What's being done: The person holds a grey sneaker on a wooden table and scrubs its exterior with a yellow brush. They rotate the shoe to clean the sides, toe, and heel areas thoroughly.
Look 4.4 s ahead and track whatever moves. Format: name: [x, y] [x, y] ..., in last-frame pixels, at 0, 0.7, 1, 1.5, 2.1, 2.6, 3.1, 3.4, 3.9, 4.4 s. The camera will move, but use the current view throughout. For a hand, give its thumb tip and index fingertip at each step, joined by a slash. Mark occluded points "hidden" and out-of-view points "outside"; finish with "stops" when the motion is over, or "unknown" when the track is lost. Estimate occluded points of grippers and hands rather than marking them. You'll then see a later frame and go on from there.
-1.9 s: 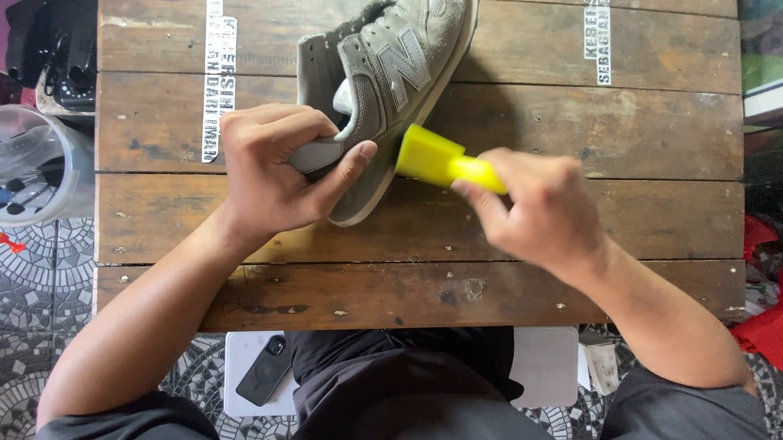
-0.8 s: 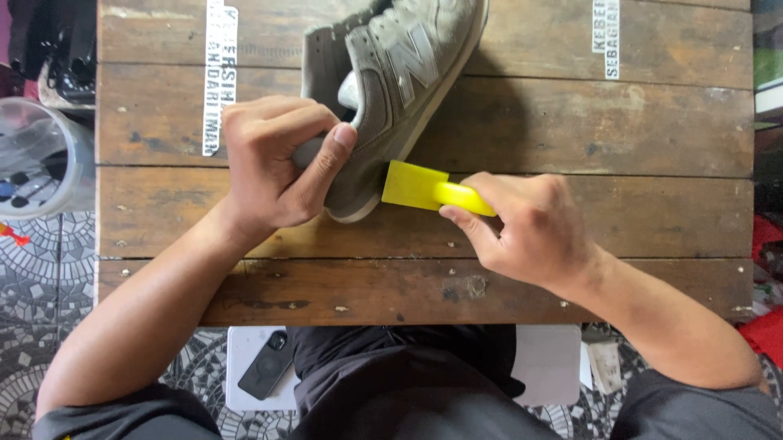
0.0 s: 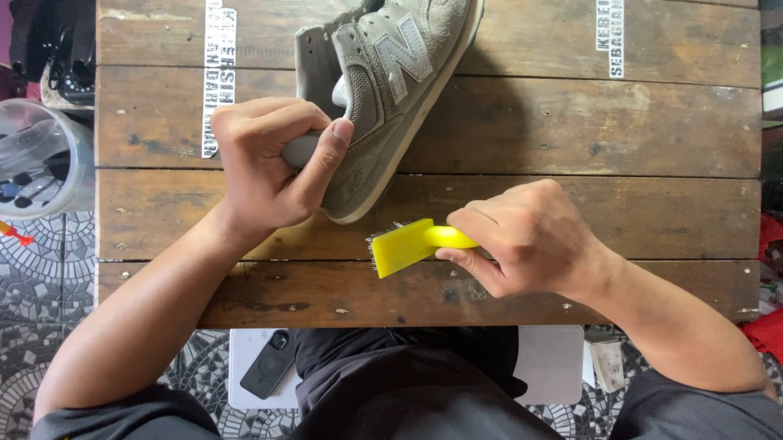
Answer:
yellow scrub brush: [431, 240] [427, 233] [426, 231] [460, 175] [418, 213] [420, 226] [425, 225] [447, 192] [467, 157] [464, 160]
left hand: [346, 120]/[329, 156] [342, 120]/[323, 155] [343, 121]/[324, 157] [345, 119]/[326, 157] [348, 122]/[330, 154] [350, 122]/[329, 154] [353, 123]/[330, 154] [350, 121]/[330, 155] [357, 128]/[308, 153] [343, 125]/[294, 152]
right hand: [439, 250]/[473, 238] [435, 243]/[470, 232] [436, 241]/[466, 228] [471, 193]/[483, 173] [429, 227]/[472, 213] [431, 242]/[477, 225] [433, 239]/[476, 223] [462, 208]/[476, 183] [476, 173]/[498, 165] [473, 175]/[490, 168]

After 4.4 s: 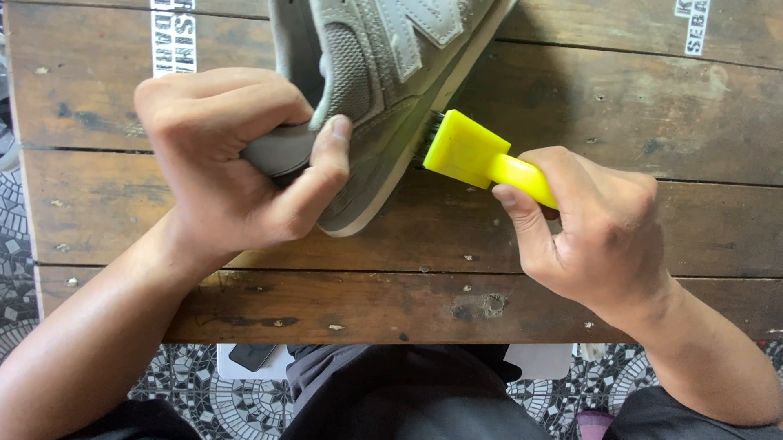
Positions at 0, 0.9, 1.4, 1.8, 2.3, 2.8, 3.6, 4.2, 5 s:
grey sneaker: [385, 73] [413, 87] [420, 76] [418, 76] [418, 81] [427, 90] [418, 118] [332, 189] [338, 134]
yellow scrub brush: [493, 161] [477, 192] [478, 193] [480, 195] [483, 196] [493, 193] [627, 71] [594, 86] [542, 217]
left hand: [341, 121]/[273, 158] [316, 103]/[248, 139] [318, 104]/[248, 129] [319, 109]/[246, 136] [324, 116]/[260, 140] [345, 134]/[274, 151] [389, 157]/[317, 192] [361, 328]/[307, 174] [424, 271]/[369, 151]
right hand: [505, 185]/[525, 173] [481, 215]/[517, 198] [487, 214]/[523, 212] [488, 215]/[525, 213] [493, 215]/[525, 212] [497, 218]/[527, 198] [619, 91]/[650, 101] [588, 108]/[613, 102] [556, 246]/[554, 210]

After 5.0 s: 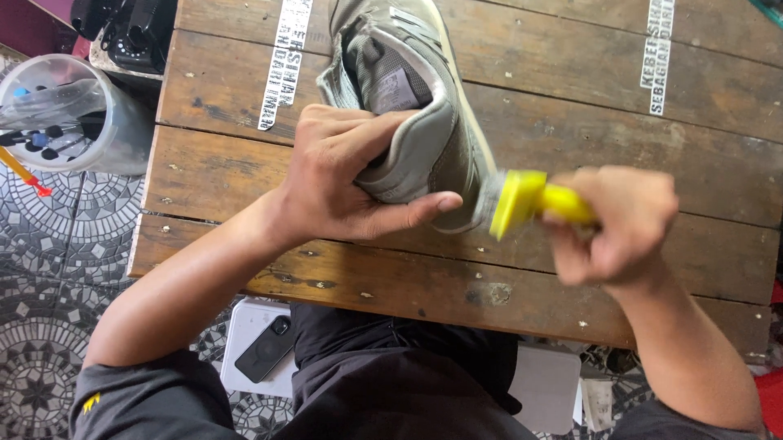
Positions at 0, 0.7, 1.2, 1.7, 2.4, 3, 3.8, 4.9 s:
grey sneaker: [414, 104] [431, 107] [440, 115] [453, 121] [457, 106] [468, 111] [447, 111] [441, 106]
yellow scrub brush: [538, 199] [526, 193] [500, 193] [524, 122] [663, 66] [648, 76] [547, 135] [519, 153]
left hand: [455, 203]/[429, 118] [433, 230]/[425, 160] [407, 244]/[406, 169] [436, 238]/[425, 166] [536, 139]/[573, 69] [488, 129]/[450, 69] [471, 110]/[433, 36] [446, 103]/[454, 50]
right hand: [548, 213]/[549, 201] [542, 208]/[539, 203] [519, 211]/[528, 209] [525, 134]/[546, 149] [651, 67]/[671, 104] [637, 78]/[659, 108] [547, 147]/[565, 149] [511, 176]/[536, 174]

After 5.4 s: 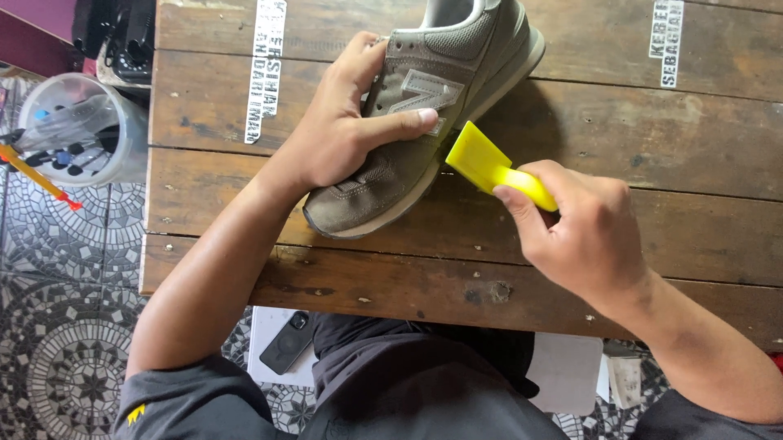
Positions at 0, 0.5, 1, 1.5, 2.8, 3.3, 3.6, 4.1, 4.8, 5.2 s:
grey sneaker: [422, 110] [425, 118] [401, 112] [408, 110] [389, 136] [358, 102] [367, 91] [379, 89] [395, 87] [397, 80]
yellow scrub brush: [499, 172] [467, 217] [491, 185] [505, 170] [534, 160] [514, 169] [514, 165] [517, 187] stops
left hand: [433, 114]/[432, 62] [443, 128]/[438, 74] [421, 93]/[403, 45] [427, 84]/[395, 42] [432, 90]/[355, 88] [362, 35]/[303, 82] [362, 33]/[316, 89] [375, 36]/[326, 93] [419, 72]/[341, 100] [449, 98]/[362, 121]
right hand: [500, 191]/[519, 184] [470, 242]/[486, 223] [487, 206]/[509, 200] [507, 185]/[524, 186] [539, 170]/[563, 171] [517, 189]/[533, 192] [511, 185]/[530, 183] [520, 205]/[534, 199] stops

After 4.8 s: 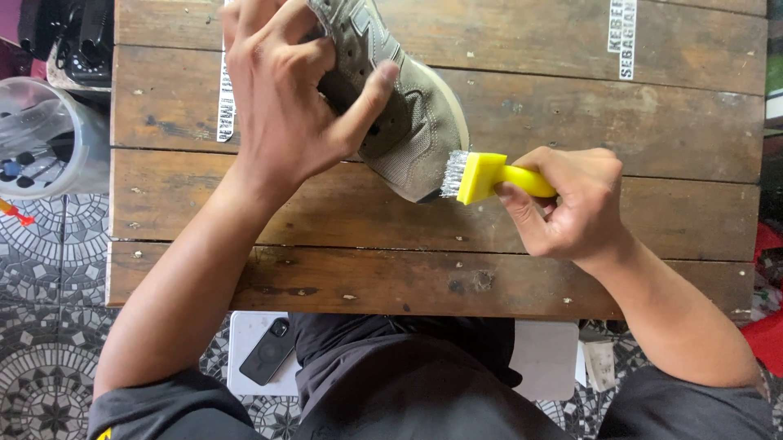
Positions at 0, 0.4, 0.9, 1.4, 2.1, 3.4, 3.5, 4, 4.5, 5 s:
yellow scrub brush: [499, 177] [496, 179] [476, 203] [500, 176] [517, 158] [508, 170] [506, 177] [504, 183] [508, 175] [515, 179]
left hand: [397, 63]/[319, 93] [427, 90]/[341, 115] [386, 80]/[321, 117] [398, 84]/[328, 120] [395, 88]/[334, 118] [390, 88]/[325, 118] [391, 90]/[321, 121] [396, 91]/[319, 116] [400, 88]/[335, 119] [409, 92]/[340, 122]
right hand: [499, 186]/[517, 185] [497, 188]/[515, 188] [479, 216]/[491, 209] [502, 191]/[522, 195] [515, 170]/[537, 178] [511, 179]/[533, 186] [504, 190]/[526, 190] [501, 193]/[528, 200] [504, 183]/[524, 190] [514, 186]/[531, 194]

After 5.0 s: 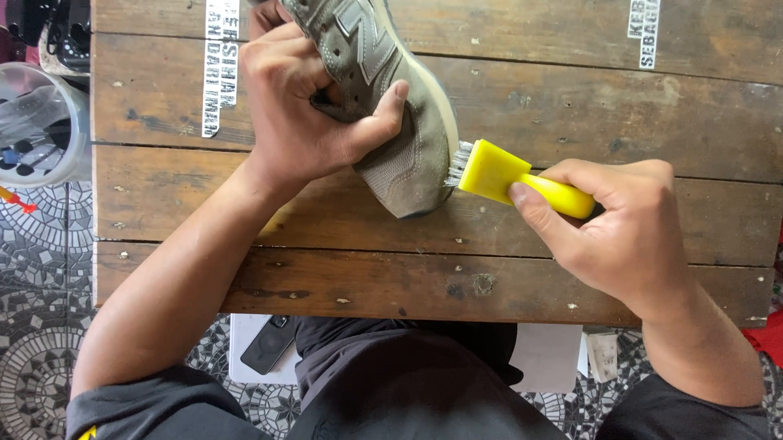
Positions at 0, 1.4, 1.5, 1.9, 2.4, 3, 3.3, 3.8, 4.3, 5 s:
grey sneaker: [377, 73] [387, 76] [393, 80] [384, 76] [383, 74] [377, 64] [377, 66] [380, 68] [392, 71] [380, 68]
yellow scrub brush: [521, 181] [510, 205] [539, 163] [491, 204] [510, 177] [521, 166] [500, 188] [520, 145] [566, 122] [488, 156]
left hand: [406, 85]/[331, 119] [416, 90]/[341, 121] [410, 93]/[344, 120] [410, 93]/[329, 118] [413, 95]/[331, 117] [414, 97]/[332, 118] [412, 95]/[329, 117] [412, 91]/[330, 113] [419, 97]/[335, 109] [413, 94]/[327, 106]
right hand: [519, 189]/[538, 198] [506, 216]/[521, 213] [533, 171]/[550, 178] [494, 213]/[520, 212] [512, 196]/[530, 186] [513, 178]/[542, 187] [497, 206]/[520, 197] [515, 159]/[538, 160] [554, 137]/[578, 143] [475, 171]/[533, 151]

